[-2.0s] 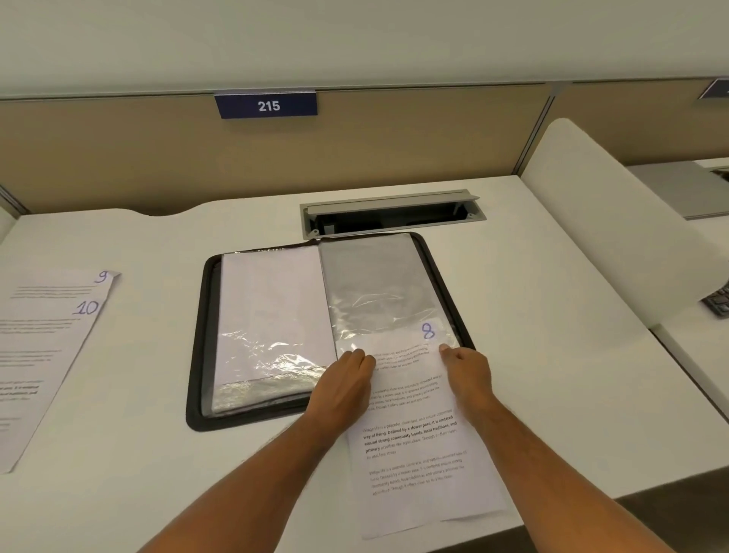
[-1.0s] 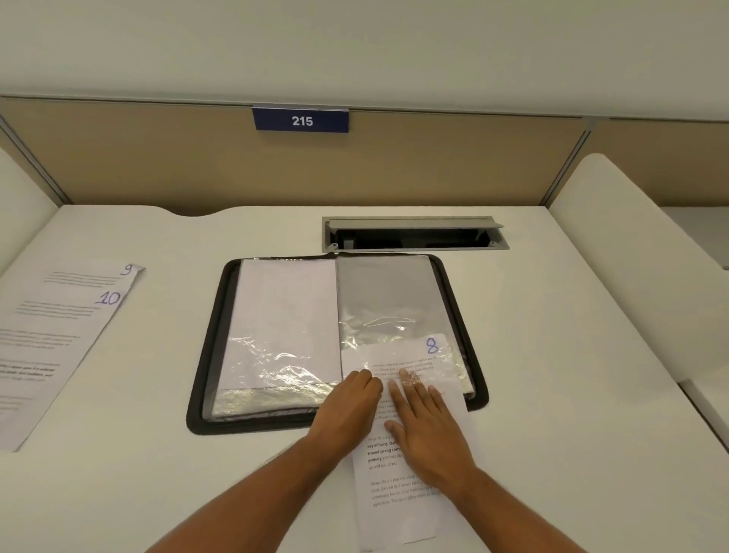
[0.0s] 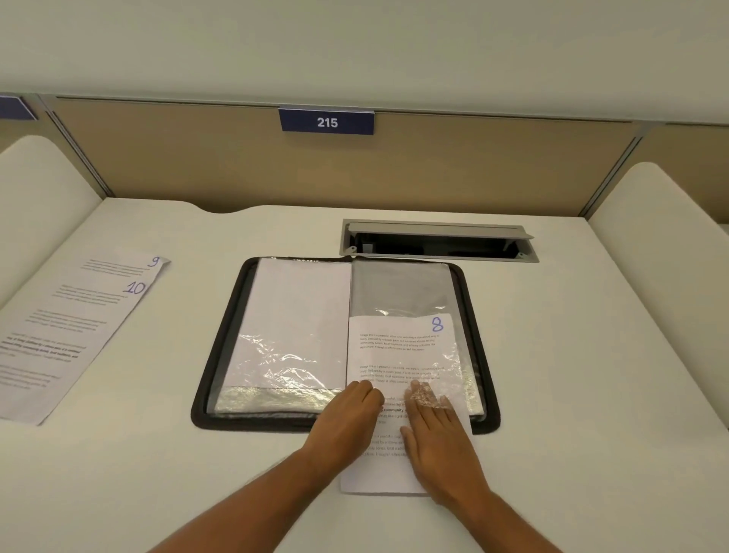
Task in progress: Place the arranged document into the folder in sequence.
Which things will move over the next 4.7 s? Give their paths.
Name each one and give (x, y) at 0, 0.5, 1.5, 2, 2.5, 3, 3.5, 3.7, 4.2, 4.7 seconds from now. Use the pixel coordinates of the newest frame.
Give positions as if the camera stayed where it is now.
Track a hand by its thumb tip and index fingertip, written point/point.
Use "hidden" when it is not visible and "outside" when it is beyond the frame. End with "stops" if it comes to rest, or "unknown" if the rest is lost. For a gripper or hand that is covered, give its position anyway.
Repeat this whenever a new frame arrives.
printed sheet numbered 8: (402, 396) (407, 375) (404, 338) (401, 321) (404, 323) (404, 323) (384, 320) (367, 301) (304, 309) (293, 319)
clear plastic sleeve: (410, 334) (410, 335) (410, 335) (410, 335) (409, 336) (409, 335) (388, 332) (371, 316) (310, 323) (299, 334)
left hand: (377, 414)/(377, 411) (380, 417)/(380, 410) (375, 420)/(378, 416) (365, 423)/(375, 419) (375, 417)/(377, 417) (377, 411)/(381, 416) (386, 355)/(385, 364) (356, 327)/(358, 345) (254, 339)/(252, 358) (229, 365)/(223, 368)
right hand: (406, 426)/(409, 392) (400, 425)/(406, 387) (397, 418)/(396, 384) (396, 396)/(398, 368) (428, 402)/(437, 377) (452, 381)/(476, 383) (410, 361)/(412, 352) (352, 361)/(354, 353) (308, 370)/(313, 353) (267, 392)/(277, 363)

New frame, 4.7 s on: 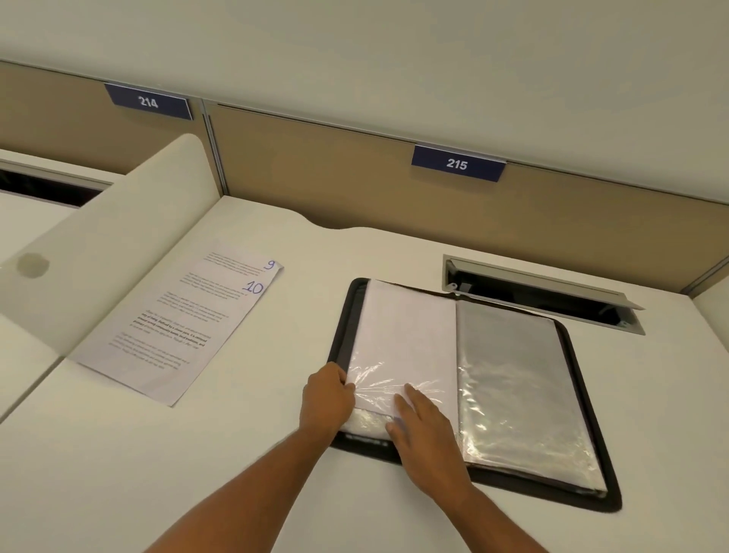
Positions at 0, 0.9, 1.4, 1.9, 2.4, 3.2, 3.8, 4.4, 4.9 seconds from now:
printed sheet numbered 9: (188, 316) (188, 316) (203, 319) (205, 320) (222, 284) (279, 198) (415, 323) (519, 478) outside
left hand: (349, 383)/(345, 385) (234, 274)/(234, 268) (215, 249)/(210, 236) (211, 248)/(214, 230) (201, 210)/(206, 211) (237, 128)/(241, 137) (375, 226)/(380, 233) (445, 380)/(463, 383) (510, 453)/(509, 450)
right hand: (391, 420)/(396, 391) (295, 303)/(305, 296) (284, 275)/(288, 267) (277, 272)/(276, 264) (282, 241)/(285, 236) (349, 179)/(350, 190) (513, 255)/(507, 263) (579, 418)/(571, 417) (629, 488)/(616, 496)

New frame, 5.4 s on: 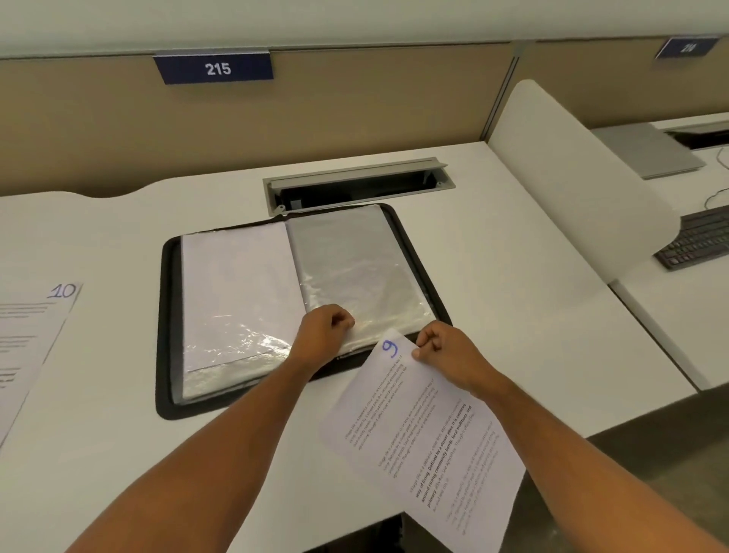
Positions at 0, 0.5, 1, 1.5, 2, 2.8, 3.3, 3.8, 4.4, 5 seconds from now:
printed sheet numbered 9: (427, 439) (417, 440) (412, 426) (415, 408) (408, 402) (401, 407) (399, 402) (395, 400) (391, 384) (381, 363)
left hand: (344, 323)/(350, 326) (350, 321)/(353, 326) (351, 323)/(355, 330) (377, 332)/(368, 316) (343, 335)/(355, 322) (328, 341)/(330, 341) (326, 335)/(326, 335) (343, 344)/(343, 342) (348, 346)/(348, 347) (347, 350)/(352, 341)
right hand: (414, 351)/(421, 349) (394, 351)/(401, 350) (410, 333)/(424, 324) (423, 321)/(426, 312) (419, 315)/(419, 331) (354, 370)/(348, 349) (343, 359)/(348, 319) (355, 360)/(358, 329) (357, 336)/(367, 303) (351, 347)/(345, 314)

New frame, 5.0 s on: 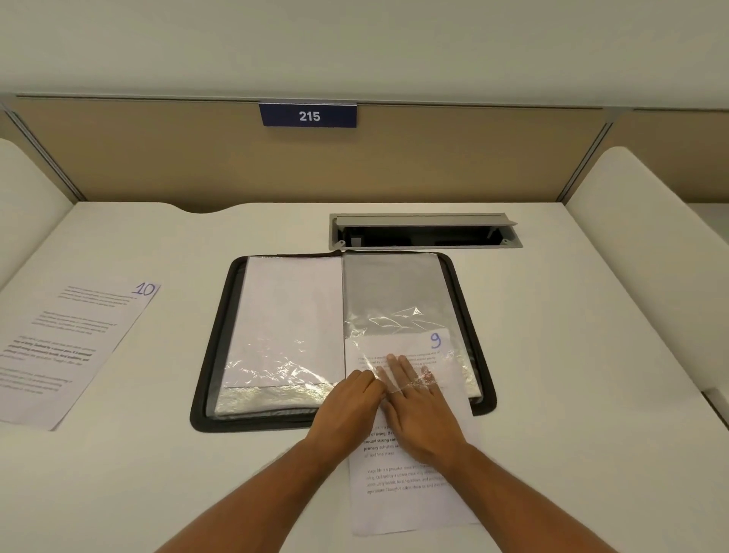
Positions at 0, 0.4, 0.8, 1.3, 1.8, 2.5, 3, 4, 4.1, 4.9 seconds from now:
printed sheet numbered 9: (410, 424) (410, 412) (408, 386) (408, 368) (402, 333) (399, 320) (398, 310) (394, 314) (394, 314) (300, 296)
clear plastic sleeve: (404, 323) (405, 323) (405, 323) (405, 324) (405, 324) (404, 324) (404, 323) (401, 325) (401, 324) (312, 313)
left hand: (378, 400)/(385, 392) (378, 404)/(382, 398) (372, 401)/(381, 397) (379, 405)/(383, 396) (373, 399)/(381, 397) (375, 406)/(381, 401) (371, 403)/(379, 400) (389, 406)/(393, 400) (393, 409)/(398, 397) (254, 326)/(291, 333)
right hand: (382, 399)/(382, 362) (389, 402)/(388, 369) (383, 397)/(382, 362) (396, 408)/(395, 386) (391, 380)/(393, 356) (390, 405)/(388, 374) (395, 391)/(392, 362) (461, 362)/(474, 364) (455, 366)/(468, 359) (282, 352)/(278, 344)

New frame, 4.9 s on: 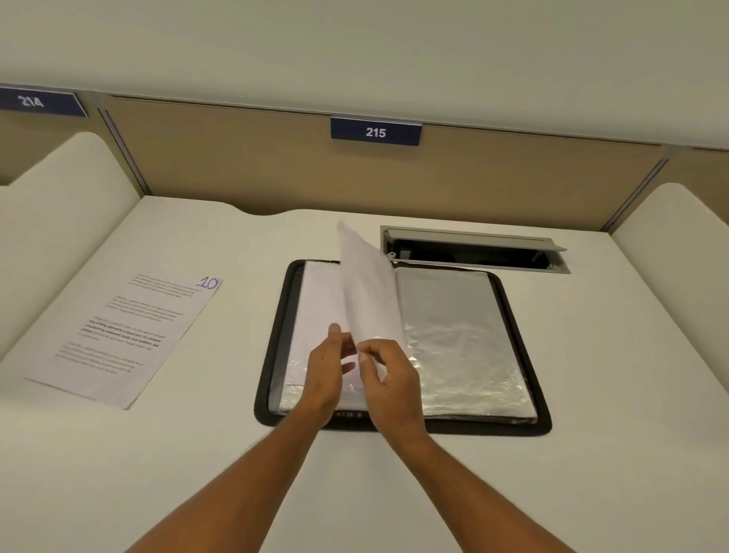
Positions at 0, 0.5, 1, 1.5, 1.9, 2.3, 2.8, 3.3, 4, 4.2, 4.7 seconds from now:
printed sheet numbered 9: (370, 302) (343, 321) (343, 324) (342, 321) (345, 320) (343, 313) stops
printed sheet numbered 10: (128, 334) (128, 334) (128, 334) (128, 334) (128, 334) (128, 334) (128, 334) (142, 341) (166, 335) (189, 335) (267, 368)
clear plastic sleeve: (371, 319) (345, 335) (347, 338) (349, 338) (353, 339) (348, 337) stops
left hand: (331, 326)/(360, 337) (300, 362)/(294, 357) (289, 361)/(295, 349) (324, 336)/(321, 307) (319, 300)/(311, 277) (313, 289)/(307, 269) (231, 273)/(231, 259) (151, 277)/(140, 260) (156, 261)/(154, 252) (171, 251)/(172, 257) (241, 275)/(247, 274)
right hand: (359, 354)/(356, 346) (335, 359)/(329, 350) (300, 392)/(302, 363) (295, 400)/(293, 368) (298, 406)/(300, 375) (292, 396)/(298, 378) (252, 333)/(260, 324) (201, 291)/(220, 276) (227, 293)/(230, 291) (248, 293)/(249, 291) (337, 299)/(336, 318)

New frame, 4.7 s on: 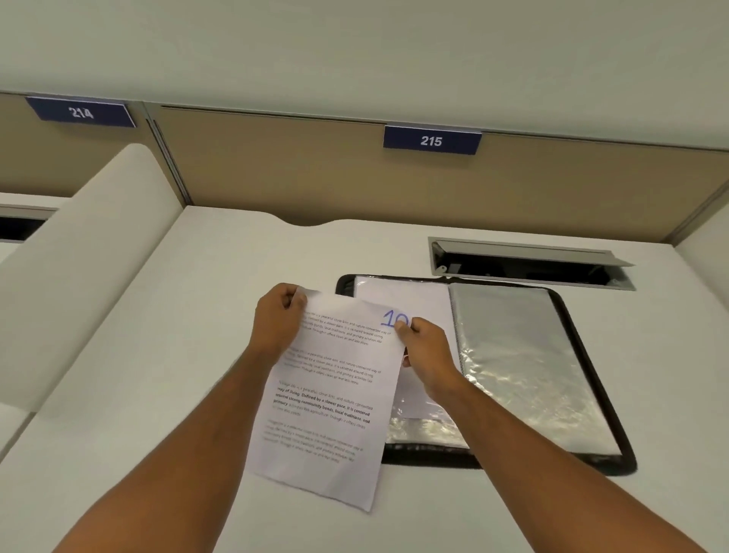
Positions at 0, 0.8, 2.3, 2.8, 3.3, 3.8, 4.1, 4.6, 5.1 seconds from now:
printed sheet numbered 10: (330, 397) (565, 506) outside outside (583, 549) (582, 551) outside outside (598, 550)
left hand: (301, 296)/(307, 296) (447, 409)/(466, 407) (521, 417)/(521, 428) (536, 443)/(523, 425) (504, 428)/(519, 426) (470, 441)/(486, 433) (474, 438)/(485, 434) (473, 438)/(484, 439) (475, 434)/(482, 433)
right hand: (402, 323)/(400, 343) (586, 414)/(575, 416) (597, 473)/(604, 475) (619, 463)/(618, 442) (603, 457)/(595, 455) (614, 446)/(598, 450) (621, 445)/(610, 445) (623, 453)/(618, 448) (508, 482)/(500, 436)

